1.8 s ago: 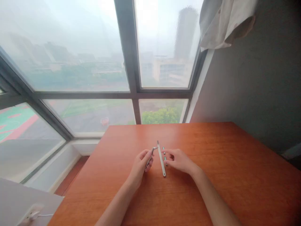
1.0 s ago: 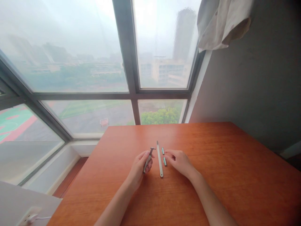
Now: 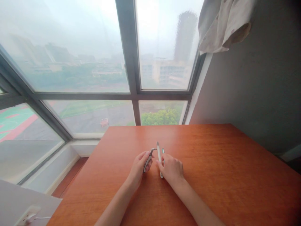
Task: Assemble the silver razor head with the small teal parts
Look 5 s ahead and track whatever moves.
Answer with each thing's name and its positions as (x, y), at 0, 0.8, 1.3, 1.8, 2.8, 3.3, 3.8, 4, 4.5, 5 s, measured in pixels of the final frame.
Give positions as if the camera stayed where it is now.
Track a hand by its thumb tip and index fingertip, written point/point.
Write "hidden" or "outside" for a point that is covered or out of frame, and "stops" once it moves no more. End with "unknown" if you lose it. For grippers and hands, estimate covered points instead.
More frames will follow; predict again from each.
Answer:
silver razor handle with grey grip: (148, 161) (149, 159) (151, 155) (152, 157) stops
white toothbrush: (160, 160) (173, 150) (169, 155) stops
left hand: (150, 152)/(153, 158) (151, 153)/(154, 158) (152, 154)/(155, 153) (153, 155)/(156, 151) stops
right hand: (159, 161)/(162, 161) (175, 155)/(172, 156) (172, 158)/(166, 156) (172, 156)/(167, 154) stops

